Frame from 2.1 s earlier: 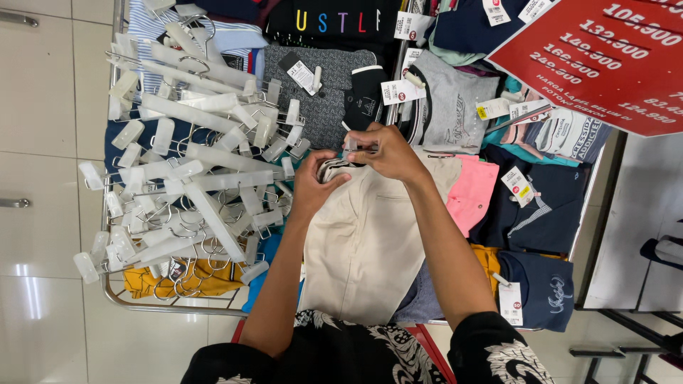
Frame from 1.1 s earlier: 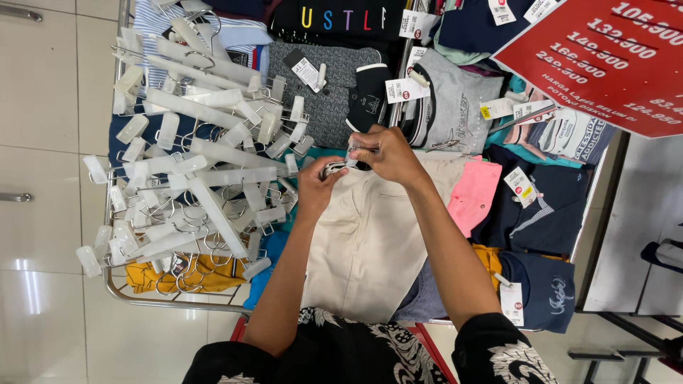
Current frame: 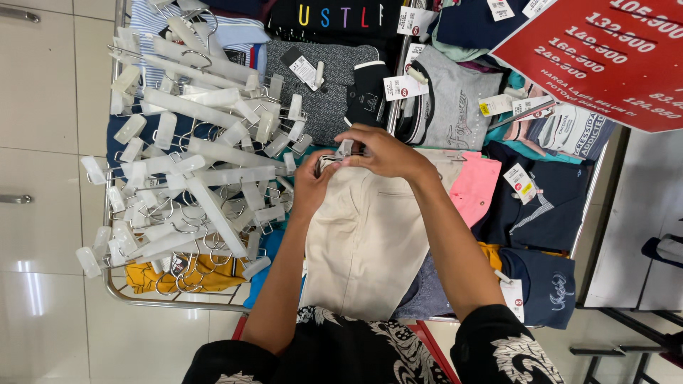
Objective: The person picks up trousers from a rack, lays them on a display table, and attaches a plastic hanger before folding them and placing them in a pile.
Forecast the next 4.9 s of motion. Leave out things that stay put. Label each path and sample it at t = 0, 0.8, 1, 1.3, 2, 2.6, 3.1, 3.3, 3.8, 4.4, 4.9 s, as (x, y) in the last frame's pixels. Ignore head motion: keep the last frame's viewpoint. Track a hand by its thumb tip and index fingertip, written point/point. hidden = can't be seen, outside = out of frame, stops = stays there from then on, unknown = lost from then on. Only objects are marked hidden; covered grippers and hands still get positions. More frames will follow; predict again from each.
right hand: (342, 161)/(338, 144) (336, 160)/(331, 133) (337, 161)/(330, 134) (342, 157)/(338, 133) (340, 137)/(342, 138) (329, 117)/(339, 141) (329, 110)/(334, 122) (324, 114)/(329, 121) (331, 107)/(331, 121) (337, 109)/(338, 114) (340, 116)/(343, 128)

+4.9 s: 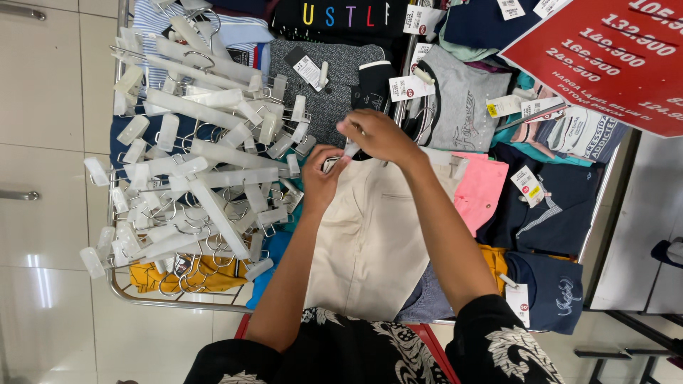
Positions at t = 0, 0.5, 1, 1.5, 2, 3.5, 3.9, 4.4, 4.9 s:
beige trousers: (368, 239) (371, 237) (371, 236) (369, 232) (393, 220) (397, 223) (402, 224) (406, 225) (413, 227)
white plastic clip hanger: (413, 153) (412, 153) (412, 151) (410, 150) (421, 125) (417, 135) (427, 133) (422, 137) (426, 139)
left hand: (348, 156)/(345, 152) (350, 159)/(346, 154) (349, 162)/(338, 151) (348, 162)/(327, 136) (370, 152)/(363, 132) (480, 149)/(468, 144) (497, 125)/(468, 141) (493, 128)/(470, 144) (497, 131)/(473, 144)
right hand: (345, 117)/(348, 129) (348, 156)/(342, 145) (352, 153)/(344, 137) (344, 147)/(338, 122) (450, 166)/(449, 158) (471, 171)/(468, 164) (469, 172)/(472, 164) (471, 170)/(474, 165) (474, 169)/(478, 161)

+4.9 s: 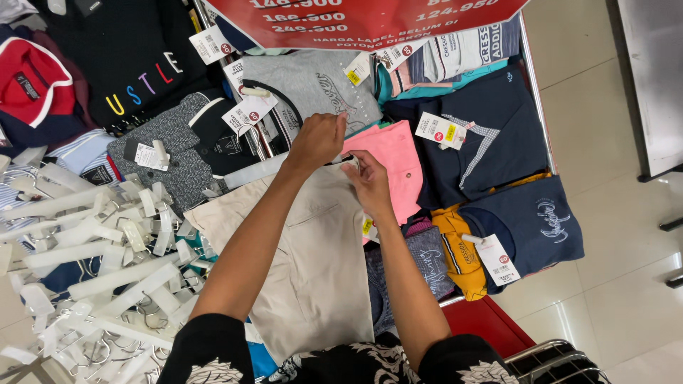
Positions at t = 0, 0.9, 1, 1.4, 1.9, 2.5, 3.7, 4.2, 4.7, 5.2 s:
beige trousers: (307, 259) (309, 262) (308, 262) (307, 263) (308, 263) (307, 265) (306, 257) (297, 261) (283, 272) (281, 273)
white plastic clip hanger: (273, 165) (273, 169) (273, 169) (269, 168) (272, 169) (272, 170) (262, 174) (275, 164) (263, 168) (264, 165)
left hand: (343, 111)/(334, 136) (349, 112)/(327, 140) (345, 109)/(329, 139) (336, 104)/(326, 132) (337, 107)/(327, 137) (335, 108)/(329, 141) (332, 141)/(328, 149) (211, 225)/(183, 217) (209, 223)/(174, 214) (214, 215)/(176, 218)
right hand: (343, 163)/(344, 152) (342, 166)/(343, 156) (341, 167)/(343, 157) (344, 166)/(346, 159) (345, 165)/(353, 154) (343, 168)/(350, 158) (351, 155)/(355, 145) (354, 153)/(356, 143) (329, 148)/(331, 139) (206, 193)/(209, 178)

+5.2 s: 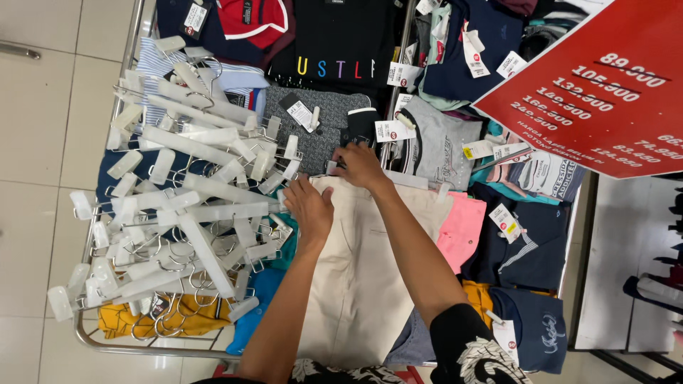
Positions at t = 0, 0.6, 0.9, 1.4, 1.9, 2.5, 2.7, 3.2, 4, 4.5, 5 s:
left hand: (328, 190)/(300, 175) (338, 198)/(326, 188) (336, 200)/(327, 187) (336, 201)/(334, 191) (335, 200)/(333, 191) (334, 200)/(331, 191) (334, 201)/(332, 190) (333, 196)/(330, 190) (333, 192)/(333, 188) (333, 194)/(333, 190) (329, 189)/(328, 185)
right hand: (330, 170)/(335, 161) (342, 177)/(334, 163) (340, 176)/(333, 165) (339, 184)/(336, 172) (343, 191)/(334, 174) (338, 190)/(333, 170) (341, 190)/(334, 171) (340, 190)/(334, 172) (317, 150)/(336, 179) (318, 149)/(321, 158) (325, 144)/(327, 155)

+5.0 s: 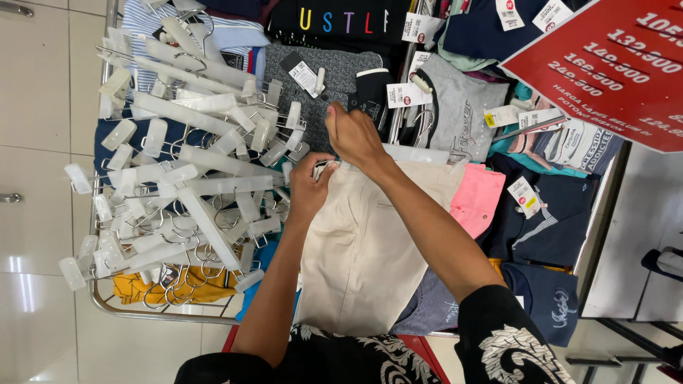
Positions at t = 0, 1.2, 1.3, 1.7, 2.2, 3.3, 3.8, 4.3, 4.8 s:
left hand: (335, 161)/(334, 157) (342, 170)/(335, 165) (341, 167)/(337, 163) (338, 165)/(335, 161) (335, 159)/(330, 147) (338, 149)/(337, 143) (335, 157)/(332, 145) (332, 154)/(324, 143) (341, 157)/(333, 147)
right hand: (330, 112)/(333, 124) (325, 122)/(335, 132) (325, 123)/(334, 131) (322, 124)/(330, 132) (341, 165)/(338, 143) (337, 151)/(333, 145) (337, 149)/(334, 144) (333, 151)/(328, 145) (348, 162)/(343, 147)

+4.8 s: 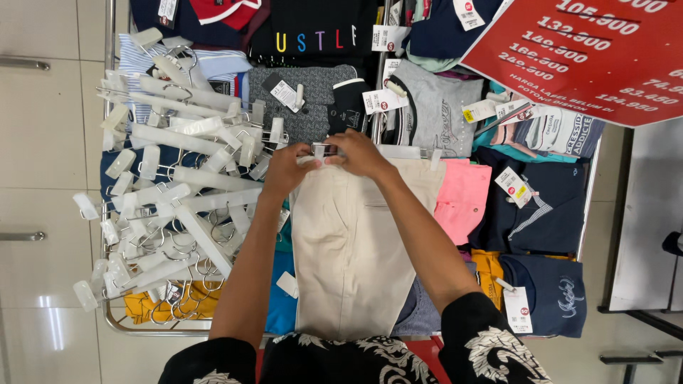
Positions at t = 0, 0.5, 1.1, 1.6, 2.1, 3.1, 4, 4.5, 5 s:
beige trousers: (352, 243) (358, 241) (363, 268) outside outside outside outside outside outside
white plastic clip hanger: (382, 151) (376, 149) (395, 178) (406, 336) outside outside outside outside outside
left hand: (322, 161)/(314, 153) (321, 167)/(309, 148) (317, 205)/(302, 181) outside/(248, 362) outside outside outside outside outside
right hand: (328, 165)/(322, 152) (429, 167)/(442, 161) (460, 196)/(471, 182) (518, 332)/(542, 312) outside outside outside outside outside

